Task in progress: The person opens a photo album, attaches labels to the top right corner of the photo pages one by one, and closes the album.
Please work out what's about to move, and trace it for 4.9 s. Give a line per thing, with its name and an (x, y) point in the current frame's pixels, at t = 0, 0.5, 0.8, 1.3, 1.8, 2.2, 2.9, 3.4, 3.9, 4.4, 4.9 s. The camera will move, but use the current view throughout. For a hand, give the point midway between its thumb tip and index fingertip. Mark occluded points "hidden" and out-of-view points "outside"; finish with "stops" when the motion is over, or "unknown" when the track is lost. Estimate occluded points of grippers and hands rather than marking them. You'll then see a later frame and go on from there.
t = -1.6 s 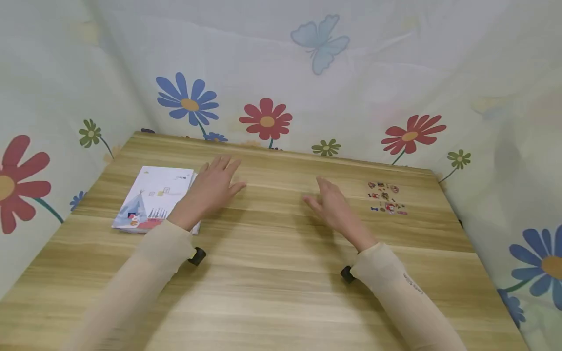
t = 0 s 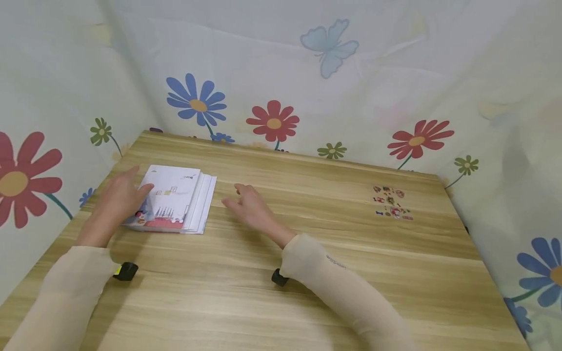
white photo album with illustrated cover: (172, 199) (173, 199) (173, 199) (174, 199) (180, 200) (194, 201) (215, 203) (227, 206) (240, 209) (254, 213) (269, 215)
left hand: (142, 174) (140, 185) (144, 184) (147, 183) (154, 184) (168, 186) (188, 188) (199, 190) (214, 193) (227, 197) (242, 199)
right hand: (225, 191) (205, 197) (201, 204) (196, 201) (201, 208) (214, 207) (233, 201) (244, 204) (256, 211) (270, 212) (283, 214)

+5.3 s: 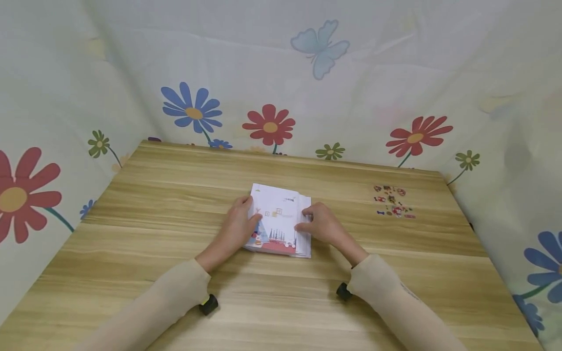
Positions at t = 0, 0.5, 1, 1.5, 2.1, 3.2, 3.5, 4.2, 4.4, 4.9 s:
white photo album with illustrated cover: (278, 219) (286, 221) (295, 223) (300, 224) stops
left hand: (251, 205) (259, 206) (271, 210) (275, 212) (279, 214) (303, 236) (304, 239) (304, 239) (304, 240) (303, 231)
right hand: (294, 218) (301, 219) (310, 220) (314, 221) (318, 221) (316, 207) (314, 205) (315, 203) (316, 201) (312, 199)

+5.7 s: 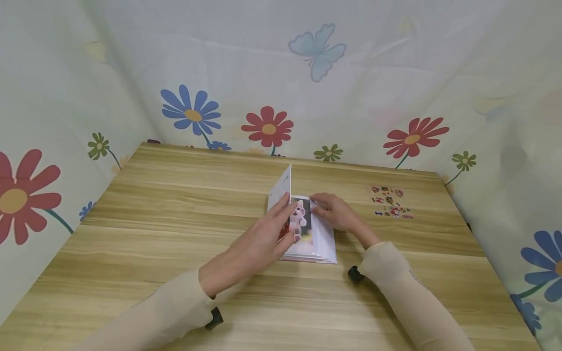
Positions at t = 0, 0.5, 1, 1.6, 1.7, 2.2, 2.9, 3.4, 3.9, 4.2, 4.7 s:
white photo album with illustrated cover: (299, 224) (296, 225) (289, 222) (280, 222) (280, 222) (274, 225) stops
left hand: (292, 217) (271, 210) (246, 211) (228, 216) (226, 217) (219, 225) (223, 234) (224, 237) (228, 236) (235, 230) (260, 218)

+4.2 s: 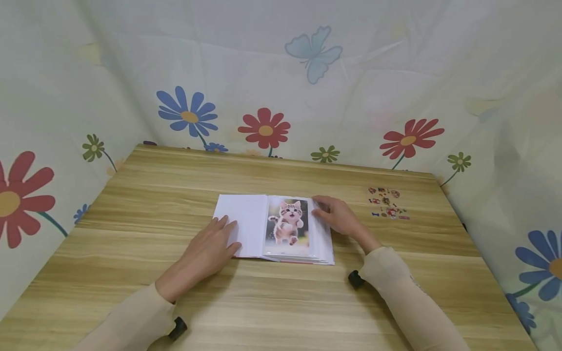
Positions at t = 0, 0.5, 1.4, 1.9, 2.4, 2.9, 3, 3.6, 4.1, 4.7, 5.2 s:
clear sheet of colorful stickers: (387, 203) (387, 203) (387, 203) (387, 203) (386, 202) (386, 206) (385, 208) (379, 221) (375, 234) (376, 242) (376, 243)
left hand: (232, 232) (258, 220) (299, 219) (314, 221) (332, 219) (339, 225) (340, 226) (344, 234) (344, 239) stops
right hand: (307, 204) (326, 201) (366, 203) (384, 204) (383, 204) (378, 214) (377, 216) (371, 232) (368, 243) (368, 251) (368, 237)

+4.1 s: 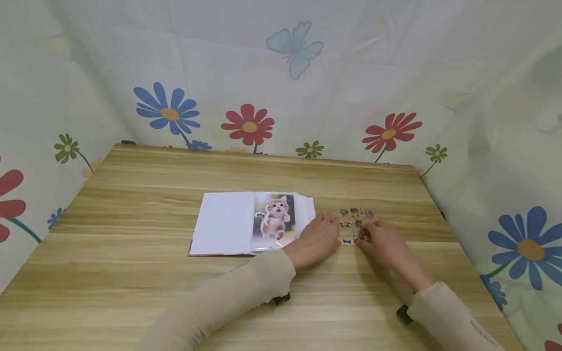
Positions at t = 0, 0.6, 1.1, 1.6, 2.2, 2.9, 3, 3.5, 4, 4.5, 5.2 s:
right hand: (353, 235) (353, 243) (353, 230) (336, 215) (333, 216) (336, 216) (336, 216) (336, 215) (339, 216) (342, 217) (345, 208)

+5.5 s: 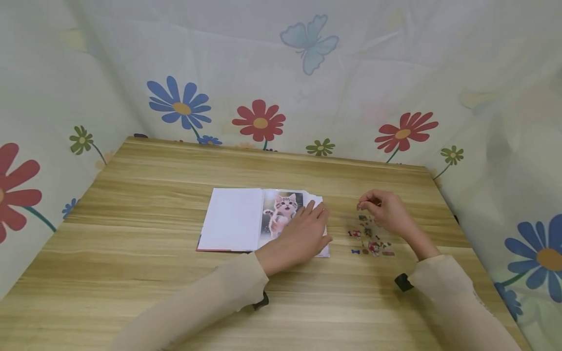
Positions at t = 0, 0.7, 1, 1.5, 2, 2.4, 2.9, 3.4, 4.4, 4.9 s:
small colorful sticker: (359, 208) (345, 203) (333, 202) (319, 200) (303, 196) (299, 196) stops
left hand: (323, 222) (291, 216) (287, 220) (290, 228) (290, 231) stops
right hand: (353, 204) (338, 199) (326, 198) (311, 197) (295, 193) (292, 192) (290, 192) (289, 194) (289, 194) (293, 186)

